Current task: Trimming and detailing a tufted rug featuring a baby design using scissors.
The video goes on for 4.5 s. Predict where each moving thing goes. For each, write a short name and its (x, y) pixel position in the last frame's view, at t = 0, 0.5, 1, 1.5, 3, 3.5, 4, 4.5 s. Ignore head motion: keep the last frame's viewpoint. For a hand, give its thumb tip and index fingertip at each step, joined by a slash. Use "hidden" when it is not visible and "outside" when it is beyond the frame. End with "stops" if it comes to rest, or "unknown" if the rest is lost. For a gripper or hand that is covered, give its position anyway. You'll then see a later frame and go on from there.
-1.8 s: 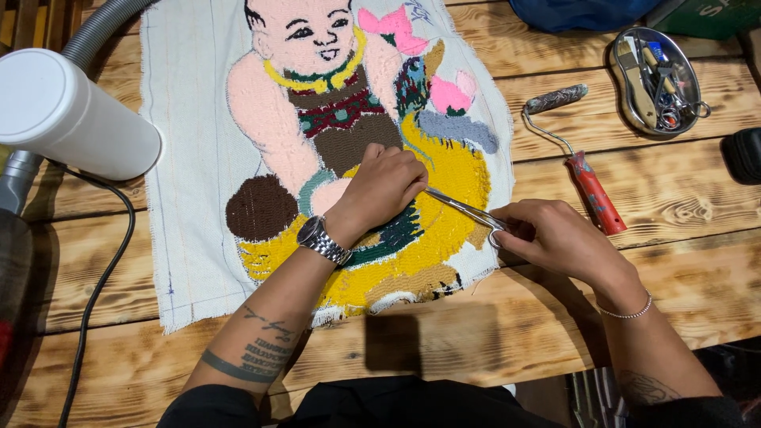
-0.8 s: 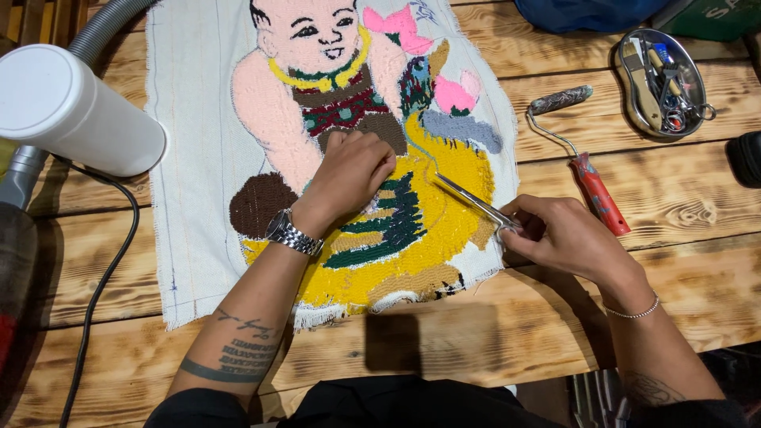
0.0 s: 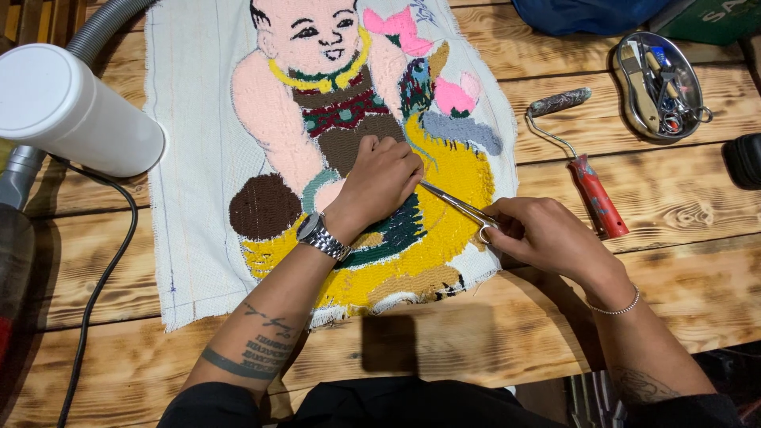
long metal scissors: (465, 208) (468, 208) (533, 180) (524, 190) (516, 192) (518, 193) (521, 193) (518, 185)
left hand: (419, 179)/(415, 176) (421, 175)/(416, 172) (394, 167)/(392, 155) (485, 178)/(481, 152) (492, 181)/(480, 148) (493, 182)/(480, 149) (484, 156)/(478, 151) (482, 150)/(475, 150)
right hand: (487, 234)/(491, 218) (488, 232)/(490, 221) (540, 219)/(557, 205) (543, 228)/(555, 214) (529, 224)/(534, 214) (533, 224)/(534, 215) (532, 229)/(542, 213) (536, 216)/(544, 202)

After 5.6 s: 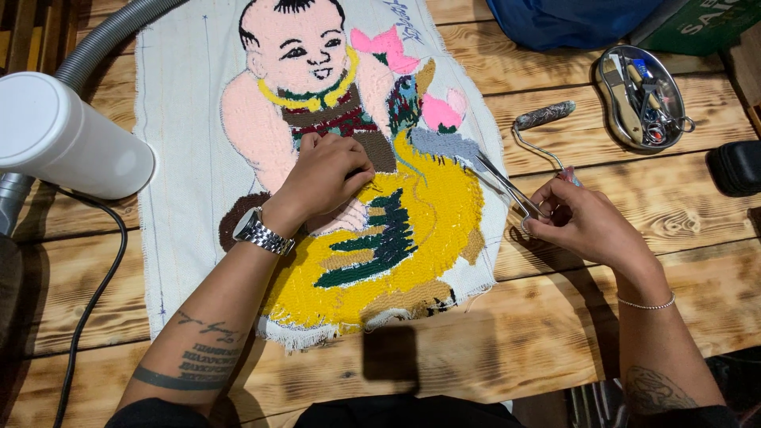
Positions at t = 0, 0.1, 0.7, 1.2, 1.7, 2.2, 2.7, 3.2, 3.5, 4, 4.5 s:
long metal scissors: (515, 191) (515, 190) (528, 190) (531, 220) (526, 235) (525, 234) (528, 235) (529, 235) (540, 243) (555, 233) (545, 225)
left hand: (370, 178)/(367, 176) (370, 178)/(366, 179) (401, 171)/(397, 165) (484, 235)/(477, 207) (483, 237)/(473, 206) (483, 236)/(474, 207) (484, 231)/(476, 211) (475, 223)/(477, 204) (479, 216)/(477, 206) (469, 202)/(461, 205) (368, 188)/(361, 192)
right hand: (529, 227)/(536, 209) (532, 225)/(539, 206) (538, 225)/(553, 211) (549, 254)/(559, 234) (546, 260)/(554, 240) (546, 256)/(556, 244) (551, 254)/(561, 244) (550, 260)/(559, 244) (566, 268)/(574, 252) (575, 263)/(585, 248) (565, 256)/(574, 237)

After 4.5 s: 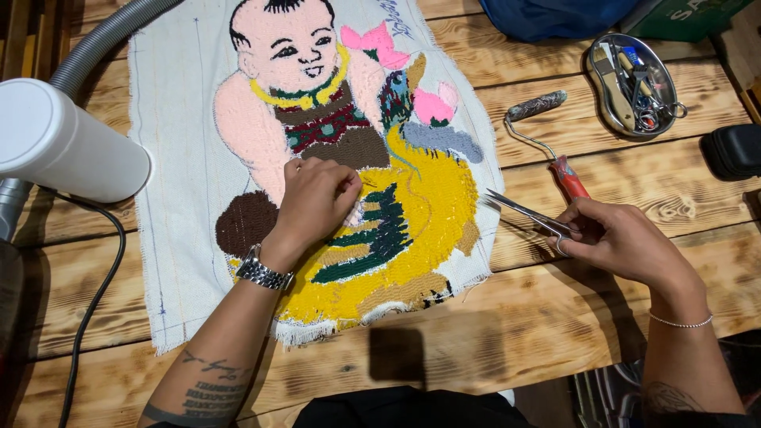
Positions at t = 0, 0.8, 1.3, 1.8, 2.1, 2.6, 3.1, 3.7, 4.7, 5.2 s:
long metal scissors: (536, 216) (515, 197) (454, 172) (450, 172) (447, 176) (444, 171) (448, 165) (442, 168) (445, 164) (436, 168)
left hand: (360, 185)/(353, 189) (375, 168)/(366, 167) (409, 169)/(398, 133) (412, 146)/(407, 143) (409, 141)/(404, 142) (410, 140)/(404, 144) (397, 132)/(391, 132) (393, 140)/(394, 133) (380, 140)/(374, 143) (386, 139)/(389, 134)
right hand: (557, 247)/(566, 228) (535, 230)/(549, 213) (468, 210)/(480, 193) (465, 205)/(478, 189) (463, 208)/(480, 190) (459, 200)/(470, 182) (462, 196)/(472, 179) (457, 199)/(467, 179) (456, 198)/(479, 184) (449, 198)/(463, 178)

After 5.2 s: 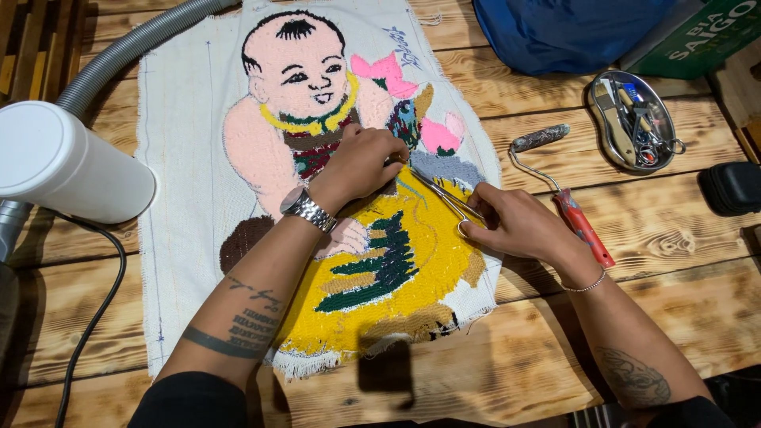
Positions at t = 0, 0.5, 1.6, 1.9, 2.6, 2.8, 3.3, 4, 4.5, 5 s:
long metal scissors: (451, 199) (446, 200) (445, 195) (443, 198) (441, 199) (440, 199) (447, 181) (450, 176) stops
left hand: (400, 168)/(403, 163) (407, 164)/(404, 166) (381, 199)/(372, 197) (392, 172)/(390, 165) (408, 162)/(401, 164) (404, 162)/(397, 163) (374, 199)/(369, 193) (415, 142)/(410, 141) (417, 139)/(413, 140) (393, 159)/(389, 158)
right hand: (464, 230)/(477, 209) (461, 228)/(470, 211) (461, 228)/(475, 210) (455, 228)/(467, 213) (454, 225)/(464, 214) (457, 223)/(463, 211) (459, 217)/(481, 200) (458, 210)/(480, 194) (460, 204)/(477, 191) (464, 212)/(484, 192)

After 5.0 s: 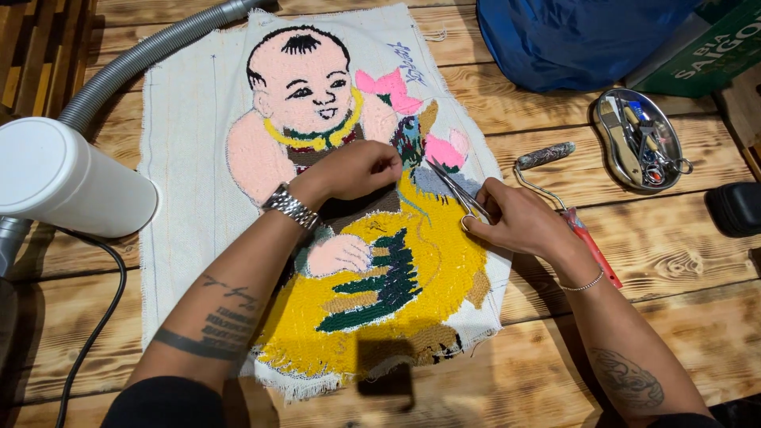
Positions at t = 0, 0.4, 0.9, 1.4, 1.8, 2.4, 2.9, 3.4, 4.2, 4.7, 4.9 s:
left hand: (396, 173)/(392, 172) (376, 213)/(368, 215) (395, 181)/(388, 183) (422, 154)/(425, 145) (424, 147)/(417, 147) (424, 147)/(418, 144) (388, 209)/(387, 206) (376, 215)/(378, 214) (377, 203)/(380, 194) (388, 176)/(385, 170) (388, 168)/(386, 165)
right hand: (467, 226)/(487, 207) (469, 224)/(488, 205) (472, 220)/(490, 203) (469, 220)/(487, 202) (467, 218)/(486, 200) (473, 209)/(477, 196) (470, 221)/(488, 202) (471, 226)/(489, 207) (475, 221)/(490, 202) (465, 220)/(482, 201) (458, 223)/(474, 203)

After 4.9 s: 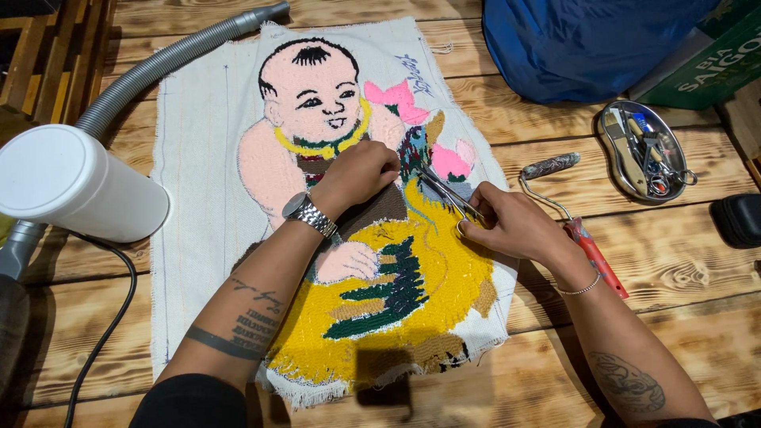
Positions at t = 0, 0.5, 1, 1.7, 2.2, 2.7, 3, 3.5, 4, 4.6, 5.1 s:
left hand: (395, 176)/(392, 173) (399, 168)/(390, 169) (399, 168)/(391, 168) (399, 168)/(391, 170) (390, 174)/(386, 171) (380, 221)/(375, 218) (374, 220)/(374, 217) (374, 204)/(371, 195) (400, 170)/(396, 167) (400, 167)/(395, 165) (398, 179)/(396, 173)
right hand: (464, 230)/(480, 211) (455, 235)/(473, 217) (450, 230)/(465, 215) (457, 228)/(463, 215) (455, 234)/(475, 218) (455, 235)/(474, 219) (458, 236)/(474, 220) (457, 237)/(476, 221) (453, 233)/(471, 216) (456, 223)/(459, 210) (456, 230)/(473, 215)

